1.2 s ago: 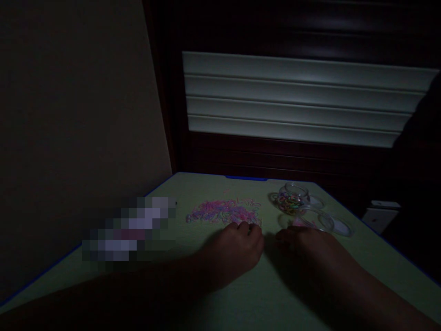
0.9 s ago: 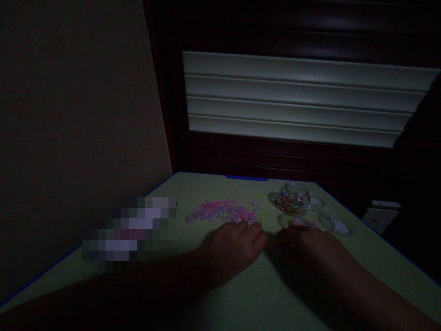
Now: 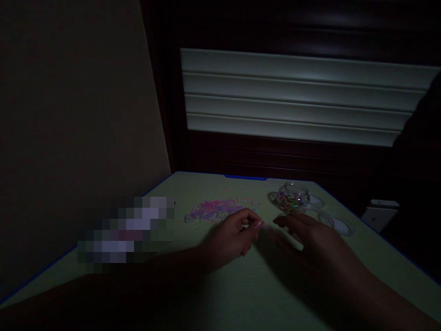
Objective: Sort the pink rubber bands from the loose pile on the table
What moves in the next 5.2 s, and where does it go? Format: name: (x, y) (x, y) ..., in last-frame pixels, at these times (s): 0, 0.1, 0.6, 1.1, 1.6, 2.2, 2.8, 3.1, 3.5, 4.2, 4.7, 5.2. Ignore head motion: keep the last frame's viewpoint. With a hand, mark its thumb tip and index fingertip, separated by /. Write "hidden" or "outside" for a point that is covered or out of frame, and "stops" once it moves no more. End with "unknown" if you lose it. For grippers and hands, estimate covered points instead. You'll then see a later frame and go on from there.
small pink rubber band: (260, 222) (261, 223) (269, 227) (271, 229) (271, 228) hidden hidden hidden hidden hidden hidden hidden
left hand: (262, 223)/(261, 228) (263, 222)/(262, 226) (266, 226)/(267, 231) (266, 229)/(266, 233) (266, 228)/(265, 233) (265, 227)/(264, 232) (266, 228)/(264, 232) (264, 227)/(264, 232) (265, 227)/(263, 232) (265, 226)/(264, 232) (259, 224)/(259, 228) (244, 234)/(247, 234)
right hand: (280, 238)/(274, 228) (278, 240)/(273, 226) (283, 237)/(279, 243) (290, 238)/(279, 238) (289, 232)/(280, 231) (303, 229)/(298, 227) (331, 227)/(320, 227) (332, 227)/(321, 228) (331, 226)/(320, 228) (302, 230)/(296, 227) (289, 239)/(283, 249) (291, 243)/(284, 253)

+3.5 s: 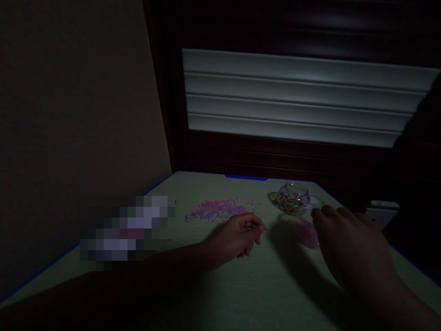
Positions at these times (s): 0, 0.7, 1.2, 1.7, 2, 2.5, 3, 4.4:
left hand: (265, 227)/(263, 232) (265, 226)/(264, 232) (259, 223)/(259, 228) (244, 234)/(247, 233) (239, 236)/(244, 234) (241, 232)/(248, 238) (236, 238)/(249, 236) (257, 240)/(261, 241)
right hand: (330, 226)/(319, 228) (302, 230)/(295, 227) (288, 239)/(283, 249) (290, 243)/(284, 252) (290, 244)/(284, 253) (290, 245)/(284, 254) (289, 245)/(284, 253) (282, 243)/(275, 245)

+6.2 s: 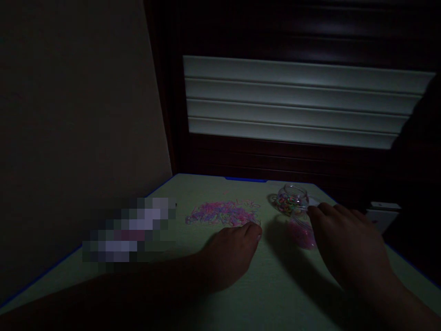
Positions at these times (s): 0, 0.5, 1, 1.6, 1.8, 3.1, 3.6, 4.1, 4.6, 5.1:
small pink rubber band: hidden hidden hidden hidden hidden hidden hidden (260, 226) (267, 231) (268, 231)
left hand: (256, 239)/(258, 241) (257, 239)/(258, 241) (256, 240)/(259, 242) (253, 239)/(255, 243) (250, 238)/(253, 242) (234, 239)/(243, 237) (235, 239)/(249, 231) (249, 236)/(256, 235) (251, 240)/(259, 239) (250, 241)/(258, 240)
right hand: (325, 224)/(315, 224) (326, 225)/(315, 223) (303, 230)/(297, 228) (292, 244)/(285, 253) (291, 245)/(285, 254) (291, 245)/(286, 255) (292, 244)/(284, 252) (285, 240)/(274, 240) (287, 240)/(276, 243) (285, 240)/(280, 246)

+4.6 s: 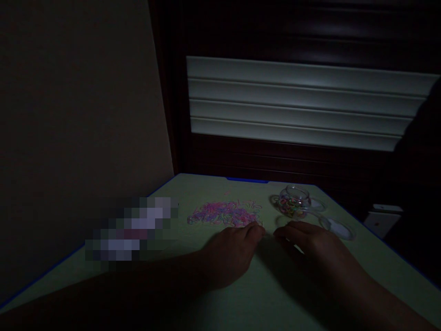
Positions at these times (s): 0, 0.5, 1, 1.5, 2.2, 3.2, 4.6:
left hand: (252, 241)/(261, 240) (252, 242)/(259, 241) (251, 242)/(260, 240) (252, 241)/(259, 241) (253, 241)/(259, 241) (250, 239)/(254, 240) (247, 233)/(249, 238)
right hand: (289, 242)/(278, 245) (287, 241)/(281, 248) (324, 225)/(311, 222) (335, 228)/(324, 227) (333, 229)/(320, 228) (295, 250)/(287, 258) (290, 251)/(285, 260)

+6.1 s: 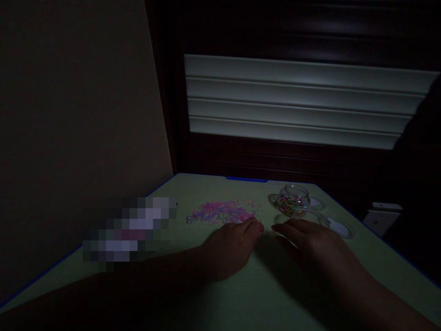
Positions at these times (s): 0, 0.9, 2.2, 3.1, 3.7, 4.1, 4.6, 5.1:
small pink rubber band: (263, 227) (270, 234) (270, 234) hidden hidden hidden hidden hidden
left hand: (254, 236)/(261, 236) (262, 242)/(264, 238) (260, 240)/(262, 240) (261, 239)/(261, 242) (260, 239)/(261, 242) (261, 240)/(261, 242) (255, 237)/(255, 238) (231, 231)/(241, 227)
right hand: (289, 239)/(274, 233) (289, 243)/(278, 245) (289, 240)/(282, 246) (331, 229)/(321, 230) (331, 230)/(318, 229) (309, 229)/(299, 224) (288, 242)/(286, 253) (288, 244)/(286, 254)

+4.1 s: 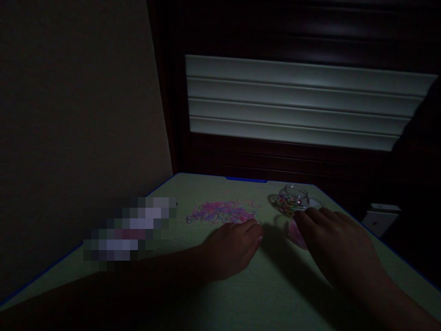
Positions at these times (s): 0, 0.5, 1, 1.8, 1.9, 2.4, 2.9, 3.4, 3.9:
left hand: (260, 240)/(261, 242) (254, 237)/(255, 238) (231, 231)/(241, 227) (238, 238)/(243, 238) (238, 238)/(243, 237) (238, 238)/(243, 236) (239, 237)/(244, 235) (240, 235)/(246, 233) (253, 230)/(255, 231)
right hand: (308, 229)/(298, 224) (287, 242)/(285, 253) (287, 244)/(285, 254) stops

